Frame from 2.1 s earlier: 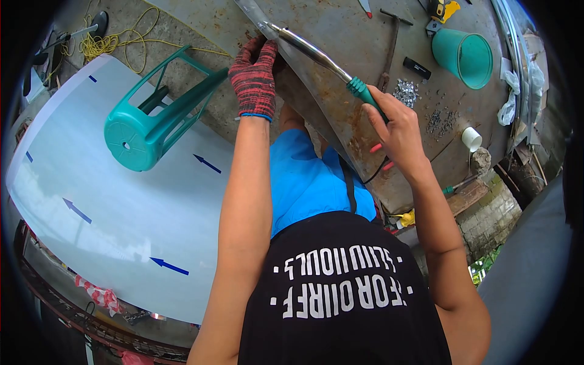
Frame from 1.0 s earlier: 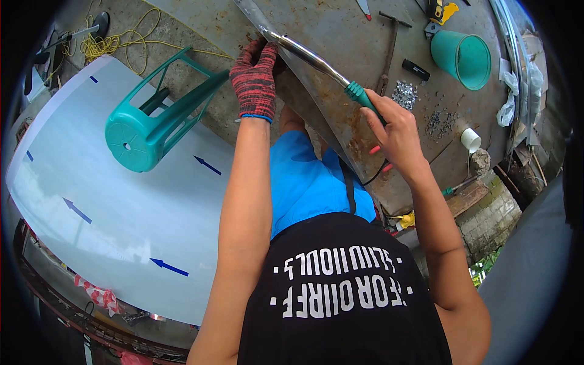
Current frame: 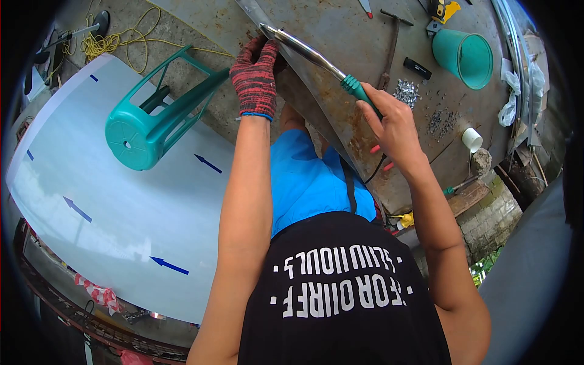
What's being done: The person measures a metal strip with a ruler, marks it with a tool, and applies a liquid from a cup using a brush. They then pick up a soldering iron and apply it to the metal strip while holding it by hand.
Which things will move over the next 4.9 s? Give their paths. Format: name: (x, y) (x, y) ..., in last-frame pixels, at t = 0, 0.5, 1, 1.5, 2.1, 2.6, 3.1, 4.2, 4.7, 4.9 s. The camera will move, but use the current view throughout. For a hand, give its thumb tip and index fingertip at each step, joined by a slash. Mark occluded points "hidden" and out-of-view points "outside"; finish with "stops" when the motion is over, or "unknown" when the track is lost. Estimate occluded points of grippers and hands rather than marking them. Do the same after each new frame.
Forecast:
green-handled soldering iron: (330, 68) (333, 70) (345, 73) (440, 127) (480, 205) (472, 188) (461, 178) stops
long metal strip: (286, 54) (286, 55) (288, 54) (284, 53) (285, 61) (282, 55) (280, 51) (290, 60) (300, 74) (298, 74)
left hand: (274, 41)/(266, 37) (274, 41)/(267, 37) (275, 40)/(267, 36) (271, 40)/(263, 35) (268, 39)/(261, 34) (267, 39)/(260, 34) (266, 38)/(258, 34) (285, 57)/(270, 51) (294, 65)/(279, 55) (293, 65)/(278, 55)
right hand: (361, 106)/(363, 86) (365, 108)/(367, 88) (377, 114)/(377, 94) (431, 172)/(439, 160) (458, 209)/(454, 207) (455, 189)/(450, 190) (445, 174)/(442, 178) (318, 120)/(319, 89) (311, 102)/(304, 77) (310, 101)/(302, 77)

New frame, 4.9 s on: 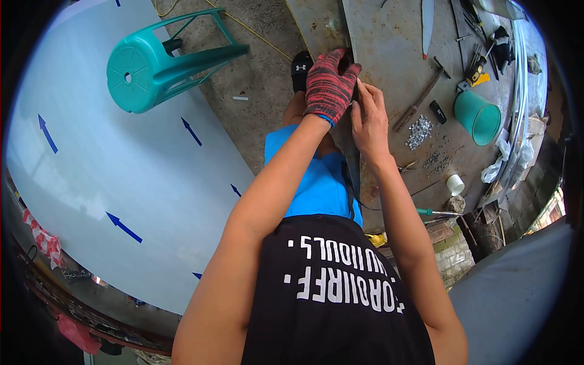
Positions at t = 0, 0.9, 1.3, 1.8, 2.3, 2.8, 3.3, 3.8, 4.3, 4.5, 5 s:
long metal strip: (356, 76) (356, 65) (355, 64) (354, 62) (354, 60) (353, 55) (352, 55) (353, 54) (354, 62) (352, 65) (351, 69)
right hand: (356, 103)/(360, 80) (364, 86)/(358, 67) (361, 87)/(355, 66) (360, 86)/(353, 63) (360, 88)/(353, 61) (364, 77)/(356, 50) (362, 75)/(353, 51) (366, 79)/(358, 52) (403, 119)/(411, 99) (413, 161)/(421, 148) (435, 176)/(438, 173)

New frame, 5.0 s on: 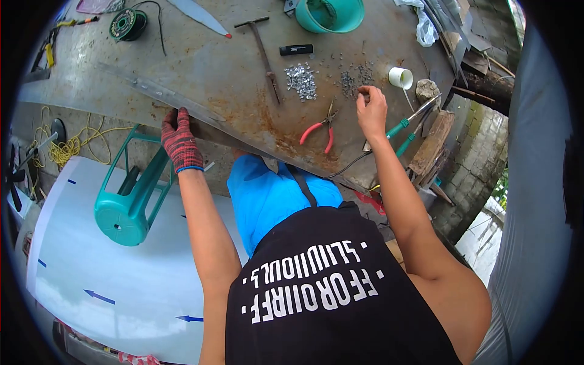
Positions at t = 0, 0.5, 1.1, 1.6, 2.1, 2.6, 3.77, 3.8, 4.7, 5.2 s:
thin flux brush: (407, 98) (407, 98) (407, 98) (407, 98) (407, 98) (407, 98) (407, 98) (407, 98) (411, 95) (419, 91)
right hand: (359, 96)/(360, 90) (350, 91)/(352, 85) (350, 90)/(353, 87) (354, 92)/(355, 88) (351, 93)/(352, 88) (218, 92)/(216, 85) (216, 82)/(214, 78) (232, 82)/(231, 79) (413, 95)/(413, 97) (424, 93)/(423, 92)

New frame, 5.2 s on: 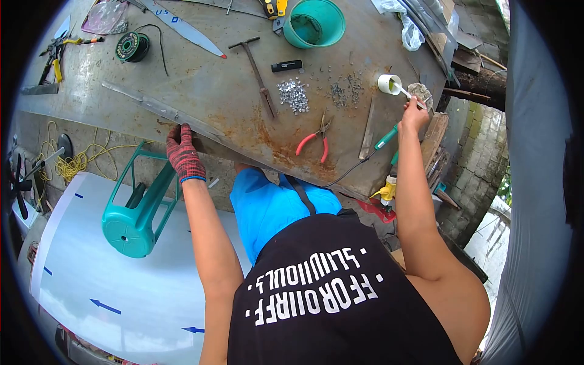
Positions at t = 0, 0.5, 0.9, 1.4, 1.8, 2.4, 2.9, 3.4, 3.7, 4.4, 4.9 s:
thin flux brush: (408, 95) (365, 64) (180, 97) (169, 107) (168, 107) (171, 105) (172, 106) (172, 107) (171, 105) (177, 109) (177, 108)
right hand: (413, 96)/(412, 96) (388, 66)/(383, 61) (190, 83)/(193, 79) (171, 99)/(173, 95) (169, 99)/(170, 95) (173, 95)/(175, 92) unknown

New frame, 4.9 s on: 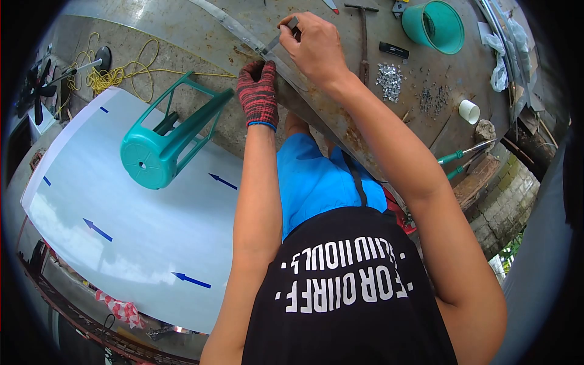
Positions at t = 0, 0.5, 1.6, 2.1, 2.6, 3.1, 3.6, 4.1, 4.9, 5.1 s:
green-handled soldering iron: (463, 152) (463, 152) (463, 152) (463, 152) (463, 153) (476, 167) (389, 87) (325, 85) stops
thin flux brush: (276, 40) hidden (482, 131) (471, 133) stops

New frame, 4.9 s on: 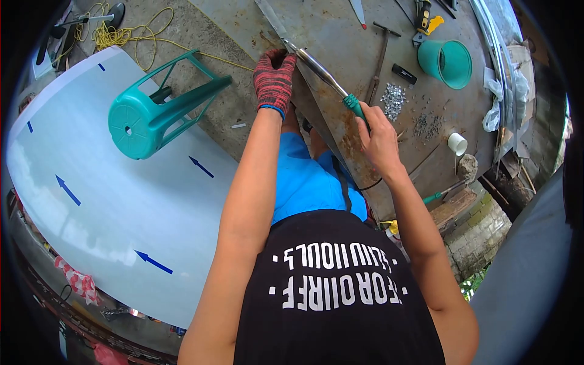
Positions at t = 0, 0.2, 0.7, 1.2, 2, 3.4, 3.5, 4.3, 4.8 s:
right hand: (360, 120)/(360, 104) (361, 119)/(362, 103) (365, 117)/(365, 97) (368, 116)/(367, 94) (360, 118)/(359, 99) (357, 121)/(356, 107) (357, 121)/(356, 107) (360, 120)/(360, 107) (360, 116)/(360, 102)

